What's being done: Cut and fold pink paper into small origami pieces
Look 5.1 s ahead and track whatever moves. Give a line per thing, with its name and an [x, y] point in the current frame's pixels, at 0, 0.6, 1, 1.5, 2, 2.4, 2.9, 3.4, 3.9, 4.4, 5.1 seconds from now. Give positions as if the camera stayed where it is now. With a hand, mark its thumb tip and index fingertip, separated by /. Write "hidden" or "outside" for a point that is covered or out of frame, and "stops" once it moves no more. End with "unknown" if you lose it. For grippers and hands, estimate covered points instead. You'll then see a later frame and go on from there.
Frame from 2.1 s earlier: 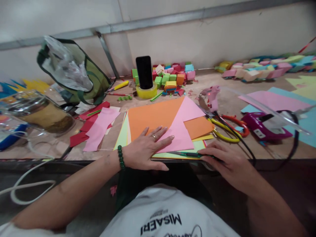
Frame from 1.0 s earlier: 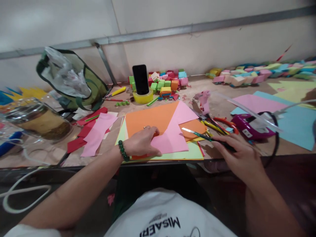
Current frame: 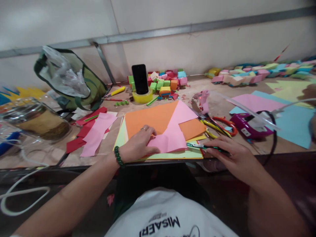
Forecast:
green craft knife: [206, 148] [199, 149] [198, 148] [183, 150] [179, 152] [176, 154] [171, 154] [166, 155] [206, 129] [188, 128] [198, 134]
pink paper square: [170, 140] [168, 137] [167, 136] [171, 136] [170, 136] [170, 137] [170, 137] [170, 136] [171, 135] [165, 135] [164, 141]
pink paper offcut strip: hidden hidden hidden hidden hidden hidden hidden hidden hidden [140, 129] [102, 131]
left hand: [161, 149]/[156, 138] [162, 143]/[170, 133] [166, 150]/[164, 123] [167, 137]/[166, 122] [163, 142]/[171, 134] stops
right hand: [208, 149]/[202, 145] [203, 153]/[198, 147] [201, 151]/[197, 147] [185, 151]/[181, 147] [184, 154]/[180, 150] [183, 155]/[179, 153] [180, 155]/[175, 154] [174, 156]/[169, 155] [213, 135]/[208, 129] [183, 143]/[182, 133] [177, 148]/[173, 147]

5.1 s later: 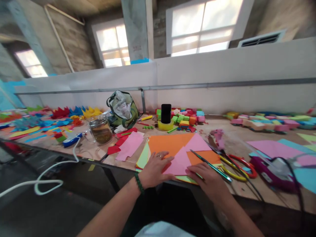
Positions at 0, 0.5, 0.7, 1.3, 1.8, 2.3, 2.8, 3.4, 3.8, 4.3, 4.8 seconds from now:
pink paper square: [180, 164] [183, 164] [184, 166] [186, 171] [184, 169] [173, 149] [177, 159] [175, 162] [182, 153] [181, 148] [178, 151]
left hand: [176, 178]/[173, 158] [167, 167]/[174, 165] [168, 169]/[173, 165] [175, 182]/[176, 170] [171, 175]/[175, 176] [166, 162]/[163, 163] [167, 154]/[172, 161] [171, 156]/[165, 164] [170, 161]/[167, 163] [165, 150]/[167, 156] [168, 149]/[172, 160]
right hand: [191, 172]/[187, 171] [194, 172]/[192, 168] [197, 173]/[192, 172] [207, 180]/[194, 172] [196, 170]/[189, 165] [190, 165]/[192, 148] [193, 154]/[197, 143] [197, 154]/[197, 148] [197, 154]/[199, 149] [194, 153]/[199, 147] [188, 163]/[191, 153]

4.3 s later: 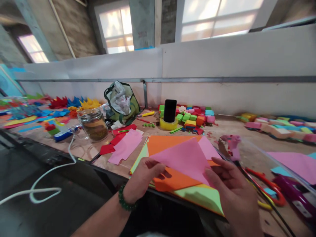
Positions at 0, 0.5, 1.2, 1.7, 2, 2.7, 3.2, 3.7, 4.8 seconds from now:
pink paper square: [188, 159] [183, 162] [187, 164] [179, 159] [181, 168] [180, 186] [169, 177] [159, 173] [173, 160]
left hand: [166, 163]/[169, 168] [171, 161]/[175, 173] [161, 153]/[166, 165] [157, 163]/[154, 175] [158, 160]/[157, 158] [178, 180]/[162, 190] [167, 165]/[171, 177] [151, 162]/[148, 143] [163, 160]/[156, 165]
right hand: [205, 169]/[211, 160] [195, 180]/[198, 163] [203, 183]/[204, 165] [214, 172]/[219, 160] [214, 178]/[215, 161] [190, 173]/[190, 162] [195, 176]/[189, 179] [183, 177]/[172, 176] [185, 167]/[183, 166]

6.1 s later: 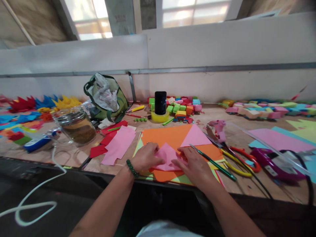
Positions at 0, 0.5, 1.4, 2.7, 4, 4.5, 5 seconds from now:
pink paper square: [167, 158] [171, 168] [174, 180] [191, 164] [187, 169] [188, 170] [187, 172]
left hand: [165, 161]/[158, 155] [174, 162]/[171, 164] [176, 165]/[175, 175] [164, 156]/[159, 157] [162, 152]/[168, 154] [160, 155]/[165, 154] [155, 156]/[163, 154]
right hand: [174, 159]/[178, 152] [179, 165]/[182, 171] [179, 169]/[182, 171] [203, 150]/[204, 153] [204, 162]/[206, 166] [206, 161]/[208, 165] [207, 162]/[208, 165]

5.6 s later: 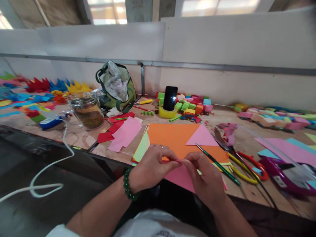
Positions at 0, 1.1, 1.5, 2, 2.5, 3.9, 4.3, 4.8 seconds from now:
pink paper square: [181, 176] [171, 164] [169, 149] [170, 157] [171, 157] [174, 169] [175, 164] [172, 147]
left hand: [181, 164]/[181, 164] [167, 149]/[165, 155] [158, 140]/[157, 146] [159, 144]/[158, 149] [160, 143]/[157, 149] [172, 149]/[168, 156] [171, 149]/[172, 147] [172, 159]/[170, 160]
right hand: [185, 161]/[185, 160] [184, 164]/[185, 151] [182, 164]/[182, 143] [176, 161]/[178, 150] [190, 156]/[189, 159] [195, 156]/[193, 147] [183, 150]/[180, 138] [176, 140]/[173, 133]

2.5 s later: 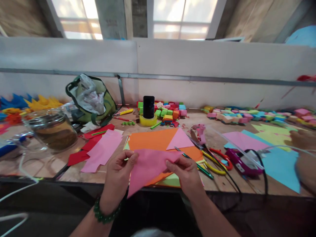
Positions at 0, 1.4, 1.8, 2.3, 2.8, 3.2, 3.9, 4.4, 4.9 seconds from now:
pink paper square: [149, 166] [152, 177] [154, 172] [153, 154] [149, 153] [150, 155] stops
left hand: [137, 154]/[135, 160] [148, 158]/[146, 165] [148, 158]/[150, 154] [153, 167]/[151, 168] [148, 170]/[150, 165] [146, 172]/[147, 166] [125, 164]/[125, 163] [136, 170]/[137, 164] [133, 162]/[128, 162]
right hand: [166, 161]/[166, 164] [169, 161]/[167, 152] [160, 156]/[156, 145] [157, 147]/[154, 140] [156, 166]/[152, 170] [162, 167]/[157, 170] [175, 167]/[168, 171] [175, 171]/[167, 173] [186, 172]/[174, 170]

